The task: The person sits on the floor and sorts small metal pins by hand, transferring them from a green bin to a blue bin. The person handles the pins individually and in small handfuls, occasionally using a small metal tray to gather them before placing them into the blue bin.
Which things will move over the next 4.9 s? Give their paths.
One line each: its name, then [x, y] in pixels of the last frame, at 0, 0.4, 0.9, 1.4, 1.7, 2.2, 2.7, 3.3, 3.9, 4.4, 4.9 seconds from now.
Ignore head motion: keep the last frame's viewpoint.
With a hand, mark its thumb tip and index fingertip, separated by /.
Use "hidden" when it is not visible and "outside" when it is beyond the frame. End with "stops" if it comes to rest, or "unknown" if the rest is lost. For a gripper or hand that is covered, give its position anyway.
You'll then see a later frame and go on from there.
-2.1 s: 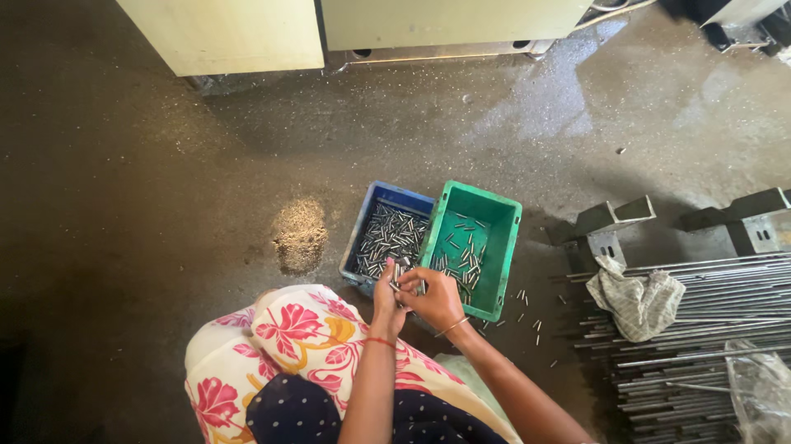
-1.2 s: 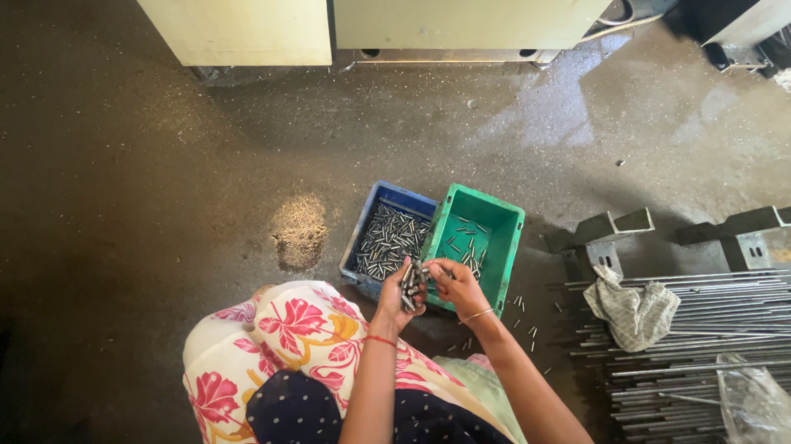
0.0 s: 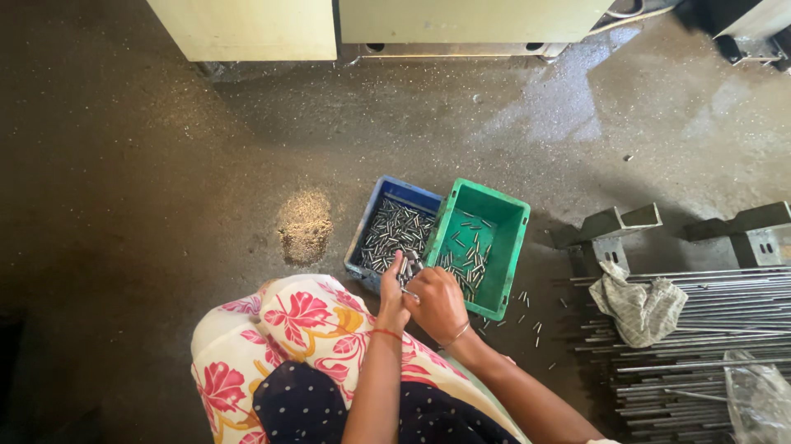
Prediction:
handful of small metal pins: [407, 276] [412, 280] [417, 284] [408, 280] [412, 286] [416, 284] [408, 278] [417, 287] [416, 288] [421, 288] [412, 284]
left hand: [396, 246]/[408, 255] [405, 251]/[420, 267] [416, 253]/[432, 267] [398, 247]/[412, 263] [407, 251]/[420, 261] [413, 253]/[433, 266] [398, 248]/[414, 256] [415, 257]/[424, 265] [414, 253]/[423, 269] [419, 255]/[429, 269] [404, 248]/[417, 262]
right hand: [407, 297]/[411, 293] [436, 255]/[430, 244] [437, 268]/[435, 263] [452, 260]/[441, 259] [416, 283]/[413, 272] [437, 270]/[431, 266] [450, 276]/[446, 271] [429, 258]/[426, 255] [438, 273]/[434, 265] [441, 275]/[441, 268] [432, 274]/[429, 265]

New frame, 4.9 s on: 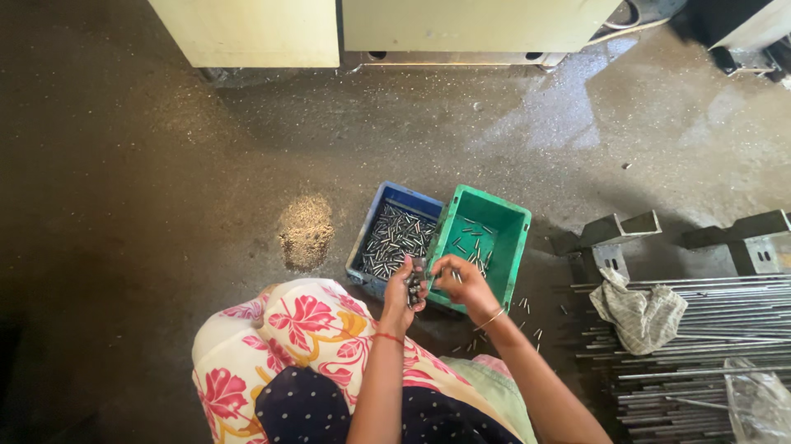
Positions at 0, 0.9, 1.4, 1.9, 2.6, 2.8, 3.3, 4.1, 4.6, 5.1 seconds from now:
handful of small metal pins: [413, 290] [418, 293] [417, 294] [413, 292] [389, 278] [388, 277] [386, 274] [404, 284] [389, 278] [393, 281]
left hand: [405, 254]/[418, 268] [416, 259]/[430, 273] [419, 261]/[428, 273] [411, 259]/[420, 273] [371, 251]/[384, 258] [367, 252]/[380, 259] [366, 251]/[380, 261] [395, 250]/[410, 259] [369, 249]/[383, 259] [376, 251]/[389, 259]
right hand: [433, 281]/[431, 271] [442, 277]/[435, 273] [439, 282]/[438, 275] [434, 276]/[434, 268] [432, 236]/[429, 250] [401, 228]/[402, 219] [392, 293]/[396, 278] [415, 272]/[415, 264] [435, 275]/[426, 277] [423, 281]/[408, 272]

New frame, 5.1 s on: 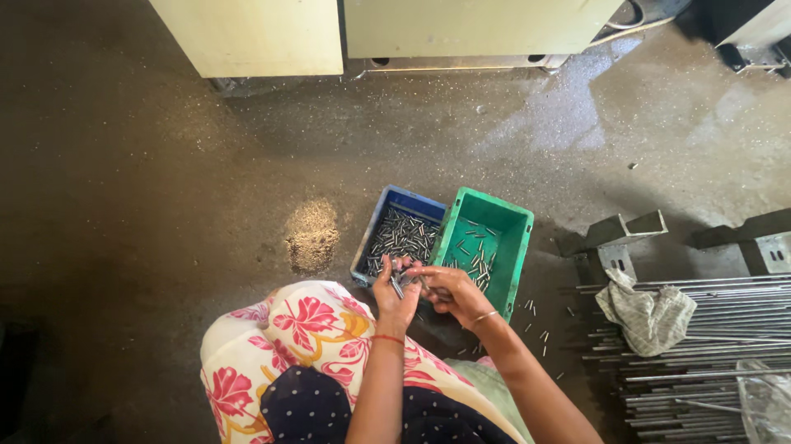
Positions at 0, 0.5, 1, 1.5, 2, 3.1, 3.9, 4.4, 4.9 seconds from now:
left hand: [381, 254]/[393, 262] [393, 257]/[407, 259] [372, 253]/[387, 264] [386, 255]/[400, 269] [402, 256]/[411, 263] [390, 256]/[403, 270] [391, 258]/[403, 271] [404, 256]/[416, 264] [396, 256]/[410, 261]
right hand: [427, 284]/[412, 274] [415, 272]/[416, 267] [428, 281]/[421, 281] [410, 292]/[410, 280] [421, 280]/[421, 270] [414, 287]/[417, 276] stops

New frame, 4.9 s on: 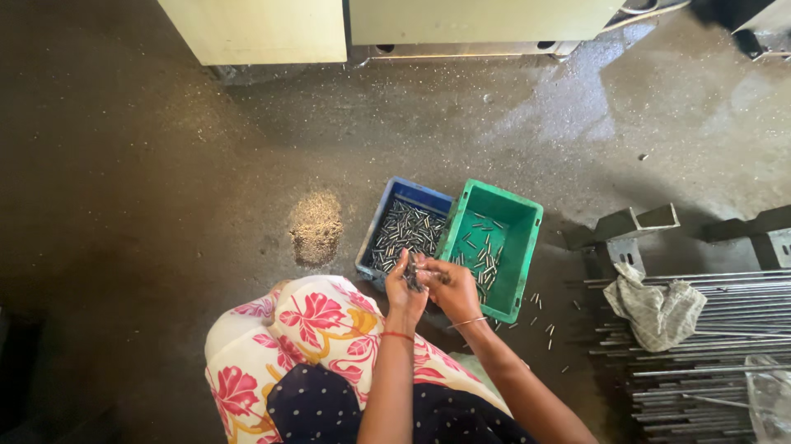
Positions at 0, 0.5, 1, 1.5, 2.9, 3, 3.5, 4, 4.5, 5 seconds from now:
handful of small metal pins: [412, 277] [390, 273] [396, 272] [403, 273] [407, 272] [407, 272] [405, 267] [405, 267] [407, 272] [402, 266]
left hand: [401, 248]/[415, 254] [366, 252]/[379, 266] [373, 248]/[389, 260] [388, 242]/[411, 245] [392, 246]/[417, 248] [393, 248]/[416, 250] [382, 242]/[400, 249] [385, 247]/[413, 247] [395, 246]/[422, 247] [378, 245]/[397, 244]
right hand: [420, 275]/[418, 267] [427, 239]/[422, 237] [409, 265]/[417, 258] [417, 261]/[413, 256] [420, 262]/[410, 262] [419, 263]/[412, 262] [422, 268]/[417, 270] [407, 282]/[415, 273] [419, 268]/[415, 258] [436, 263]/[431, 264]

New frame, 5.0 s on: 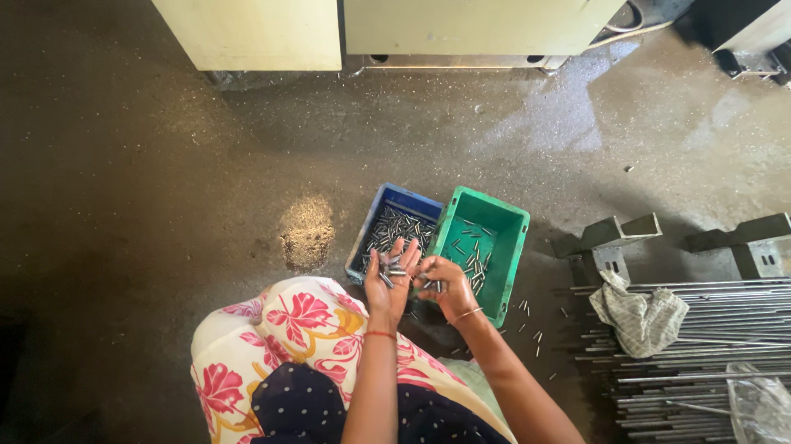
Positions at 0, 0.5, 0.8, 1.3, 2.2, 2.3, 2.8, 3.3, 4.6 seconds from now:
left hand: [369, 249]/[388, 249] [379, 251]/[411, 244] [381, 250]/[413, 246] [389, 247]/[417, 244] [383, 252]/[409, 246] [382, 251]/[409, 248] [395, 247]/[417, 249] [388, 246]/[405, 255] [372, 250]/[388, 249]
right hand: [425, 268]/[421, 269] [407, 277]/[408, 265] [411, 264]/[408, 258] [408, 263]/[406, 260] [407, 279]/[410, 268] [409, 277]/[410, 265] [411, 269]/[408, 260] [415, 273]/[419, 264] [420, 270]/[415, 267]

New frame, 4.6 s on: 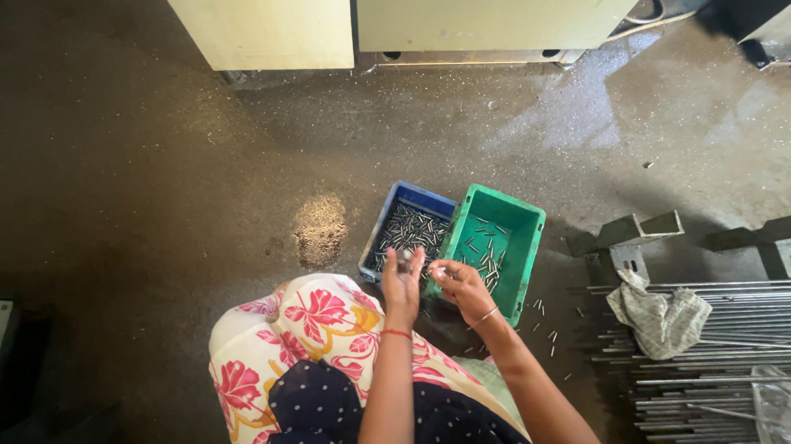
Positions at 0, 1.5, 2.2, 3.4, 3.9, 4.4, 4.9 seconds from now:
small grey metal block tray: [404, 259] [424, 265] [416, 257] [433, 268] [400, 264] [396, 281] [401, 298]
left hand: [385, 248]/[401, 247] [411, 249]/[427, 249] [424, 271]/[421, 247] [420, 248]/[441, 256] [376, 256]/[391, 258] [379, 282]/[390, 282] [382, 299]/[395, 299]
right hand: [433, 269]/[428, 265] [431, 268]/[429, 264] [431, 269]/[426, 267] [439, 271]/[436, 265] [428, 227]/[421, 221] [475, 281]/[502, 235] [471, 303]/[480, 265]

